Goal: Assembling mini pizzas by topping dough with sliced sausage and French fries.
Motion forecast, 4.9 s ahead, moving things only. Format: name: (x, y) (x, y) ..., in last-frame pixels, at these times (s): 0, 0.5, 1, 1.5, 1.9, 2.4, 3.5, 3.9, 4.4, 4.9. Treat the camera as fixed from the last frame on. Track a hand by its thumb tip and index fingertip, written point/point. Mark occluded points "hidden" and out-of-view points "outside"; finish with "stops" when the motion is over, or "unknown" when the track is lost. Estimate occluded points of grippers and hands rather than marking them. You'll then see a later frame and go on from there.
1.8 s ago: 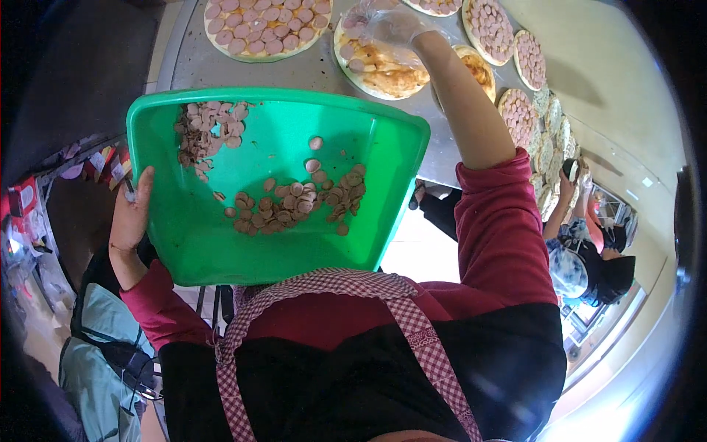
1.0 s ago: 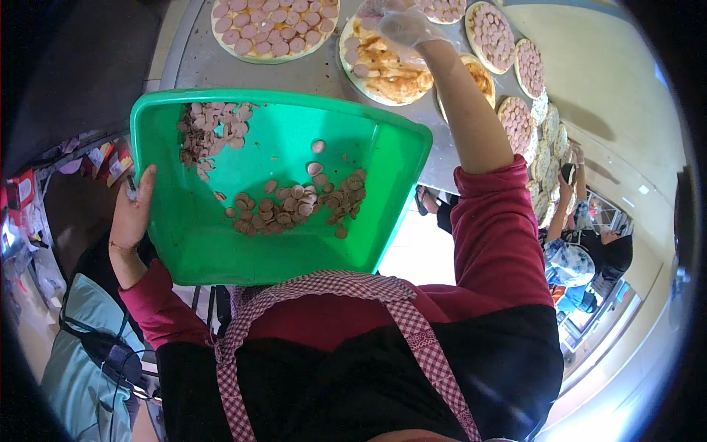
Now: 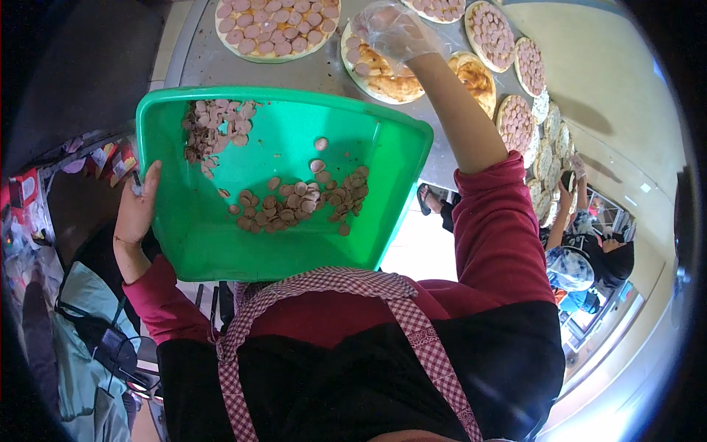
green plastic tub: (282, 183) (280, 176) (282, 175) (276, 181) (278, 182) (278, 183) (280, 180) (268, 183) (258, 178) (260, 175)
small bunch of sausage slices: hidden hidden (313, 157) (380, 131) (399, 20) (385, 26) hidden hidden hidden hidden
small bunch of sausage slices: hidden hidden hidden hidden hidden hidden (319, 157) (392, 149) (392, 84) (389, 79)
left hand: (156, 167)/(157, 167) (153, 157)/(149, 156) (160, 149)/(161, 153) (158, 160)/(159, 156) (150, 157)/(146, 152) (151, 165)/(156, 164) (154, 152)/(148, 154) (142, 171)/(146, 169) (132, 195)/(138, 193) (135, 193)/(141, 194)
right hand: (365, 34)/(364, 30) (381, 55)/(377, 43) (315, 165)/(308, 157) (377, 138)/(378, 134) (391, 21)/(393, 15) (381, 25)/(384, 19) (316, 156)/(312, 146) (380, 159)/(379, 150) (397, 82)/(390, 75) (393, 80)/(394, 71)

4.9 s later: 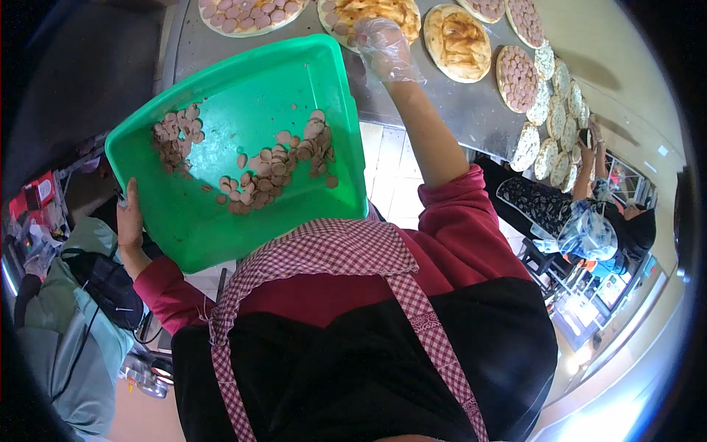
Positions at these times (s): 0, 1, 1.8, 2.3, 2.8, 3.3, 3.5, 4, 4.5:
handful of sausage slices: hidden hidden (290, 142) (288, 137) (288, 152) (393, 70) (388, 57) (382, 51) (397, 61)
left hand: (131, 181)/(139, 182) (136, 167)/(141, 170) (135, 172)/(143, 176) (139, 173)/(139, 177) (139, 168)/(144, 174) (129, 185)/(139, 186) stops
right hand: (362, 38)/(362, 29) (273, 160)/(270, 152) (289, 158)/(273, 125) (283, 147)/(278, 123) (289, 150)/(278, 134) (387, 64)/(389, 58) (375, 56)/(382, 54) (375, 55)/(374, 49) (404, 53)/(398, 52)

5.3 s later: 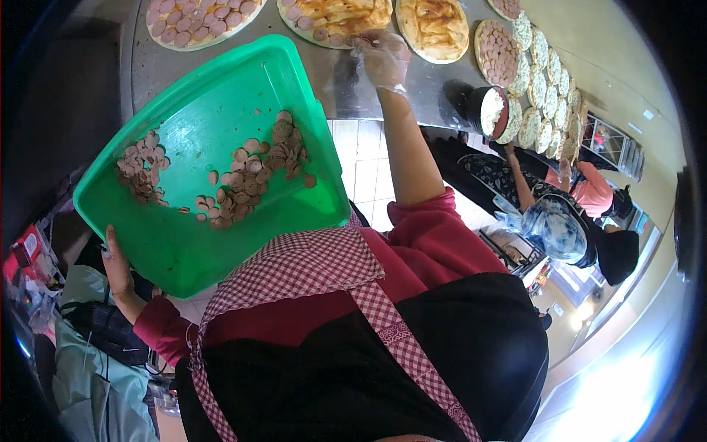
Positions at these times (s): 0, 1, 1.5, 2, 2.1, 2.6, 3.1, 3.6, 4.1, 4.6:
handful of sausage slices: (366, 43) (362, 40) (373, 46) (383, 38) (386, 40) (401, 43) (387, 33) (385, 34) hidden hidden
right hand: (359, 41)/(366, 37) (356, 39)/(361, 34) (368, 43)/(374, 39) (380, 35)/(387, 32) (388, 33)/(389, 32) (401, 38)/(405, 32) (385, 29)/(388, 26) (389, 33)/(390, 32) (385, 34)/(388, 29) (247, 133)/(243, 125)

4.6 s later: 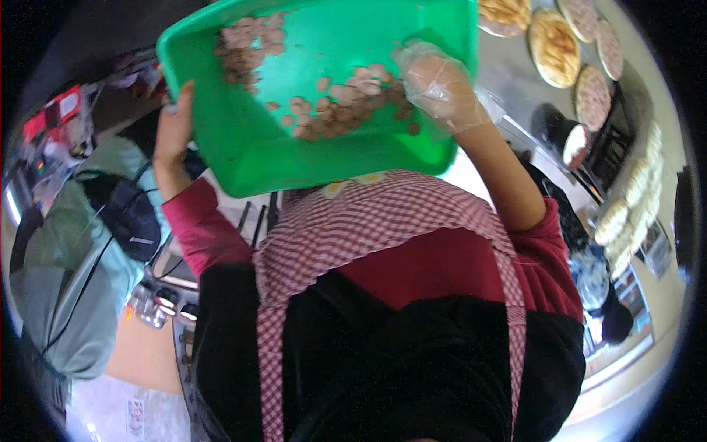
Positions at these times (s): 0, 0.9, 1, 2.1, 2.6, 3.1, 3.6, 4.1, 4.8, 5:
green plastic tub: (326, 86) (325, 72) (325, 72) (303, 75) stops
handful of sausage slices: hidden (393, 68) (393, 67) (525, 8) (537, 8) (539, 9) (546, 10) (544, 10) (541, 0) (548, 0)
left hand: (189, 82)/(199, 91) (187, 77)/(195, 82) (186, 77)/(194, 82) (166, 94)/(172, 93) (164, 98)/(171, 99) (165, 96)/(171, 98) (164, 99)/(169, 99) stops
right hand: (408, 74)/(405, 62) (393, 77)/(395, 68) (391, 77)/(394, 67) (519, 7)/(522, 5) (538, 3)/outside (543, 6)/(535, 0) (548, 8)/(548, 7) (545, 11)/(543, 6) (537, 2)/outside outside

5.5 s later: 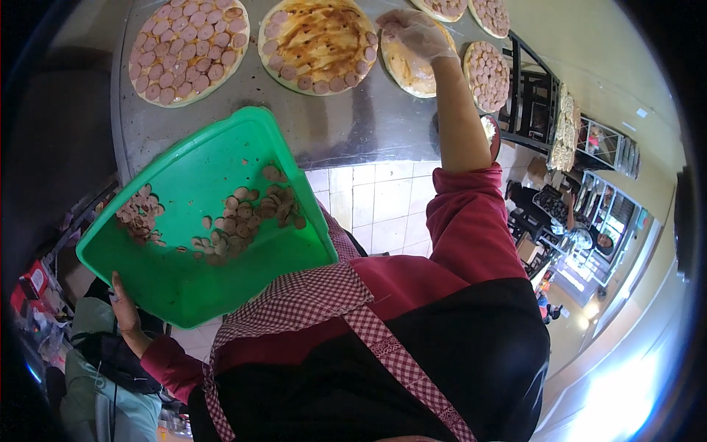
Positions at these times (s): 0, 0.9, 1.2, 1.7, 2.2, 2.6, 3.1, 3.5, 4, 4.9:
green plastic tub: (212, 219) (212, 218) (212, 206) (214, 216) (220, 202) (213, 205) (206, 201) (204, 201) (204, 205) (205, 208)
handful of sausage slices: hidden hidden hidden hidden (258, 183) (232, 210) (233, 206) (298, 86) outside outside
left hand: (113, 276)/(117, 270) (113, 275)/(119, 270) (111, 267)/(120, 260) (109, 256)/(116, 253) (110, 243)/(114, 245) (109, 244)/(117, 238) (107, 246)/(111, 237) (109, 254)/(118, 247) (108, 260)/(119, 256) (110, 262)/(117, 257)
right hand: (383, 28)/(382, 24) (373, 19)/(374, 14) (387, 20)/(388, 15) (254, 189)/(249, 179) (249, 191)/(248, 174) (228, 215)/(226, 203) (229, 218)/(231, 209) (295, 84)/(284, 78) outside outside

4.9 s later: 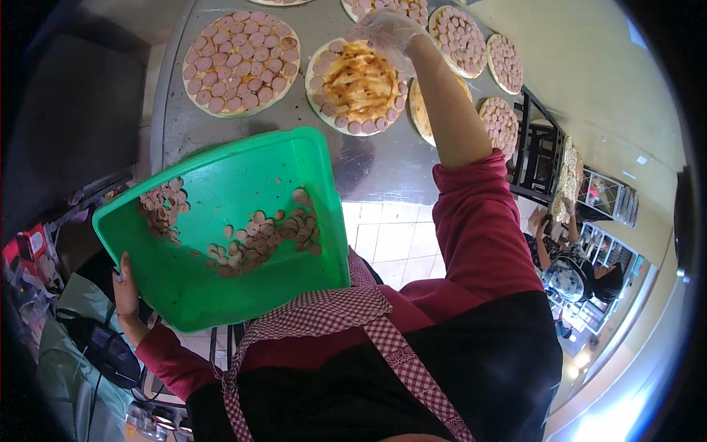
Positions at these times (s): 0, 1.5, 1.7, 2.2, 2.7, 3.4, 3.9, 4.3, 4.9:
green plastic tub: (228, 229) (225, 229) (226, 229) (235, 223) (235, 211) (232, 212) (232, 213) (226, 217) (227, 215)
handful of sausage slices: hidden hidden hidden hidden (260, 210) (261, 202) (246, 171) (242, 176) (378, 80)
left hand: (123, 255)/(130, 253) (122, 256)/(131, 256) (123, 257)/(132, 256) (120, 243)/(129, 243) (122, 229)/(121, 229) (126, 229)/(124, 225) (126, 230)/(117, 232) (123, 236)/(126, 230) (121, 242)/(129, 236)
right hand: (362, 35)/(358, 32) (370, 35)/(372, 31) (364, 39)/(363, 36) (332, 113)/(320, 102) (255, 217)/(250, 203) (260, 208)/(252, 196) (242, 176)/(239, 172) (226, 181)/(245, 173) (375, 80)/(372, 79)

